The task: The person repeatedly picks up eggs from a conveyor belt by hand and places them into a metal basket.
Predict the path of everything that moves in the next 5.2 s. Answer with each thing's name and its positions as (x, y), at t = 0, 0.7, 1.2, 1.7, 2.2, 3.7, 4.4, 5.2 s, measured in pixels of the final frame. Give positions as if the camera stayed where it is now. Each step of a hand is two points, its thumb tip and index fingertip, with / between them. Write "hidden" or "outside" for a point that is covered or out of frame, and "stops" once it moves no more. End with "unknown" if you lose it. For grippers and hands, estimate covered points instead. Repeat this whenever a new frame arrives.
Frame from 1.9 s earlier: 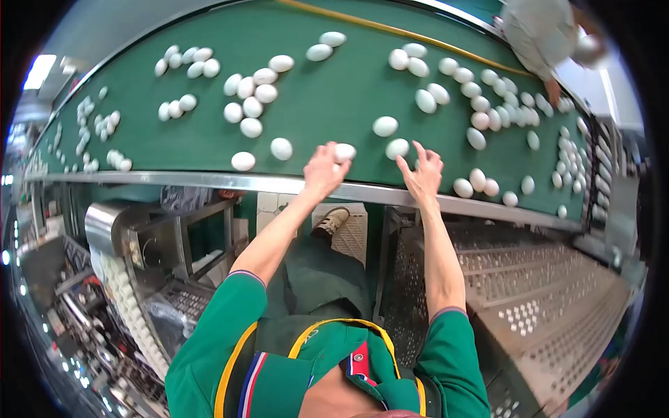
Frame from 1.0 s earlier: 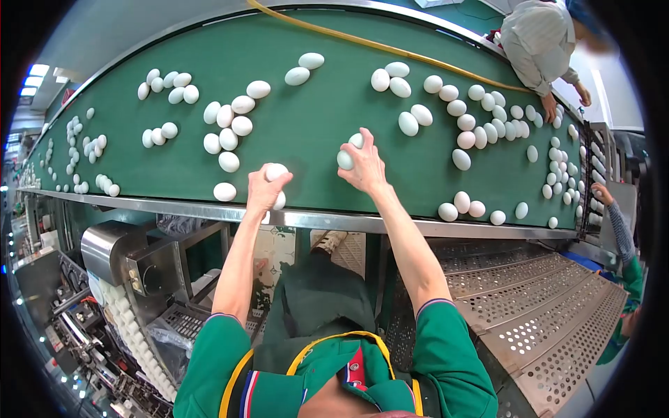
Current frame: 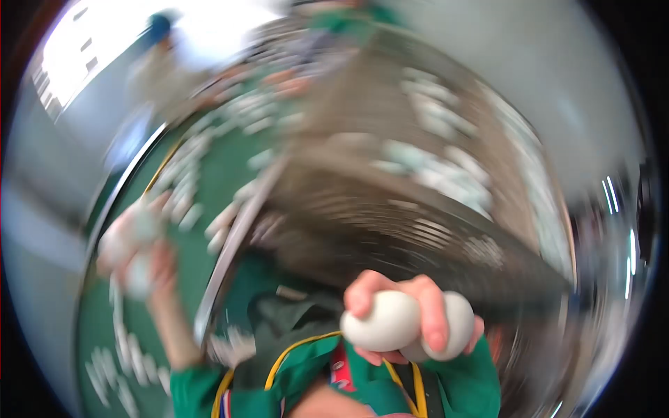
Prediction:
handful of pale eggs: (137, 247) (567, 177) (558, 207) (556, 218) hidden hidden hidden hidden
handful of pale eggs: (408, 324) (563, 223) (553, 229) hidden hidden hidden hidden hidden
left hand: (113, 250)/(145, 203) (580, 185)/(568, 178) (561, 217)/(561, 206) (556, 228)/(557, 218) (571, 209)/(570, 206) (570, 217)/(569, 214) (558, 221)/(557, 211) unknown
right hand: (473, 355)/(441, 348) (561, 218)/(561, 213) (551, 229)/(553, 225) (579, 215)/(577, 223) (580, 215)/(577, 223) (591, 221)/(587, 217) (581, 216)/(576, 217) unknown

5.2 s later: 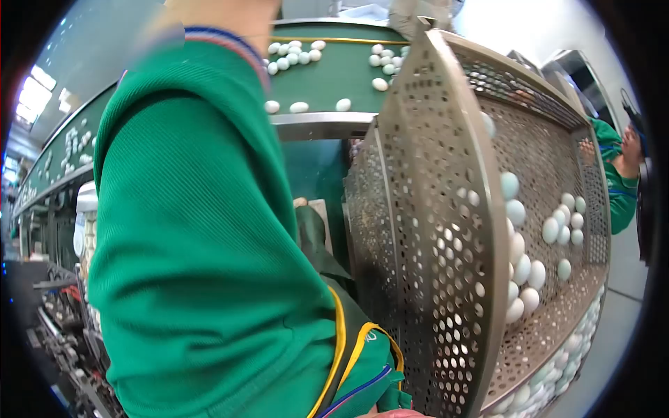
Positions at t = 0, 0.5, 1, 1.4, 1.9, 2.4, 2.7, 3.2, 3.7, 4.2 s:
handful of pale eggs: hidden (242, 110) (257, 104) (249, 105) (237, 100) (236, 102) (281, 32) hidden outside outside
handful of pale eggs: hidden (303, 72) (311, 85) (267, 90) (263, 54) (268, 50) outside hidden outside hidden

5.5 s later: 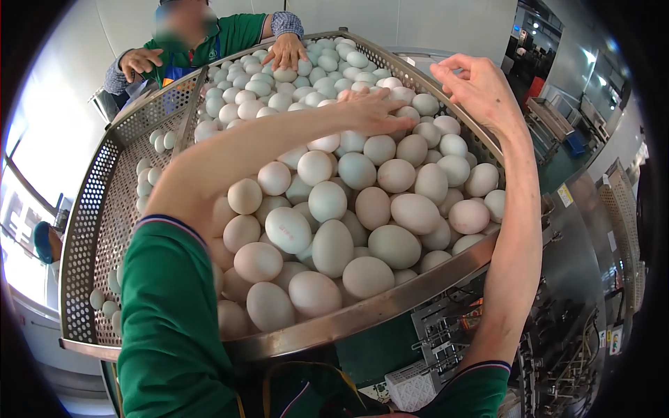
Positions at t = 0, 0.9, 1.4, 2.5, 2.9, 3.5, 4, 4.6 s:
handful of pale eggs: hidden hidden hidden (151, 417) (151, 417) (128, 409) (128, 397) (72, 350)
handful of pale eggs: hidden hidden hidden (133, 409) (155, 412) (126, 393) (128, 389) (69, 369)
left hand: (411, 126)/(403, 104) (72, 347)/(77, 320) unknown
right hand: (435, 69)/(442, 73) (268, 146)/(286, 113) (212, 151)/(233, 125) (141, 399)/(138, 394) (164, 412)/(160, 408) (136, 398)/(129, 391) (137, 399)/(133, 392) (87, 394)/(78, 380)

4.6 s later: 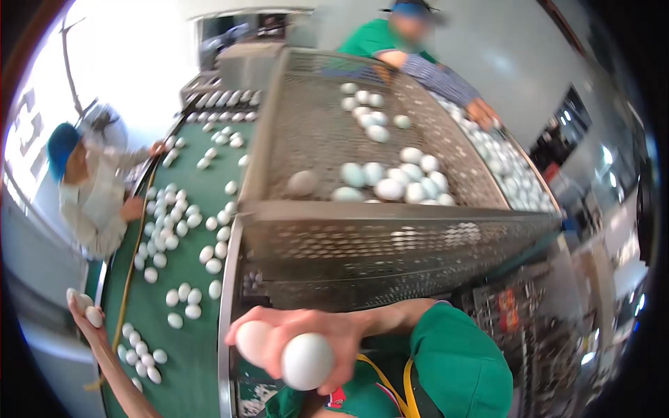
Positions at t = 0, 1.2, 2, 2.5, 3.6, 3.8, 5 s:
handful of pale eggs: (84, 306) (495, 136) hidden hidden hidden hidden hidden
handful of pale eggs: (284, 352) (553, 144) (521, 123) (496, 129) hidden hidden hidden
left hand: (70, 298)/(78, 293) (506, 145)/(492, 134) (497, 152)/(495, 143) (492, 158)/(486, 150) (489, 158)/(484, 151) (490, 155)/(484, 150) (97, 334)/(101, 335)
right hand: (328, 399)/(282, 380) (538, 145)/(541, 141) (512, 128)/(515, 124) (488, 133)/(491, 128) (483, 129)/(485, 126) (478, 125)/(482, 123) (448, 309)/(433, 317)

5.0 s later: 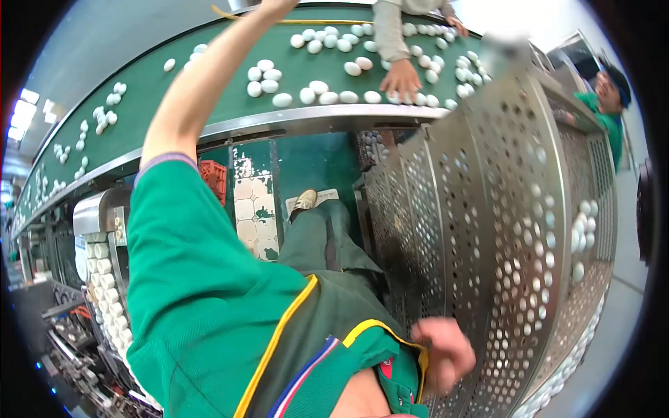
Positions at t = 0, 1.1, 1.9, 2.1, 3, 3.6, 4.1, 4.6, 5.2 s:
handful of pale eggs: hidden (256, 81) outside outside (539, 183) (536, 186) stops
handful of pale eggs: hidden (295, 93) (433, 57) (567, 312) (561, 397) (559, 382) (551, 369) (559, 363) (546, 406)
left hand: outside (269, 72)/(257, 66) outside outside (546, 217)/(547, 208) (548, 215)/(551, 211) (557, 208)/(561, 207) (555, 217)/(558, 213) (581, 205)/(587, 199)
right hand: (443, 357)/(432, 338) (289, 106)/(289, 91) (465, 79)/(390, 50) (553, 410)/(578, 328) (567, 392)/(565, 391) (557, 378)/(557, 379) (542, 364)/(549, 369) (539, 364)/(551, 360) (561, 393)/(567, 389)

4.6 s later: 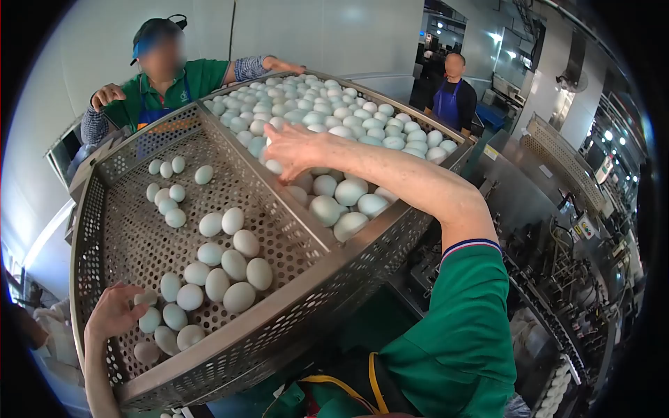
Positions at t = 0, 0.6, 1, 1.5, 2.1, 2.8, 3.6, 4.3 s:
handful of pale eggs: (274, 146) (328, 125) (103, 256) hidden hidden hidden hidden hidden
handful of pale eggs: hidden hidden hidden hidden hidden outside outside (116, 410)
left hand: (144, 311)/(140, 297) (115, 279)/(108, 263) unknown
right hand: (288, 181)/(278, 161) (300, 116)/(296, 102) (114, 265)/(105, 270) (116, 310)/(115, 304) (321, 105)/(332, 69) outside outside outside

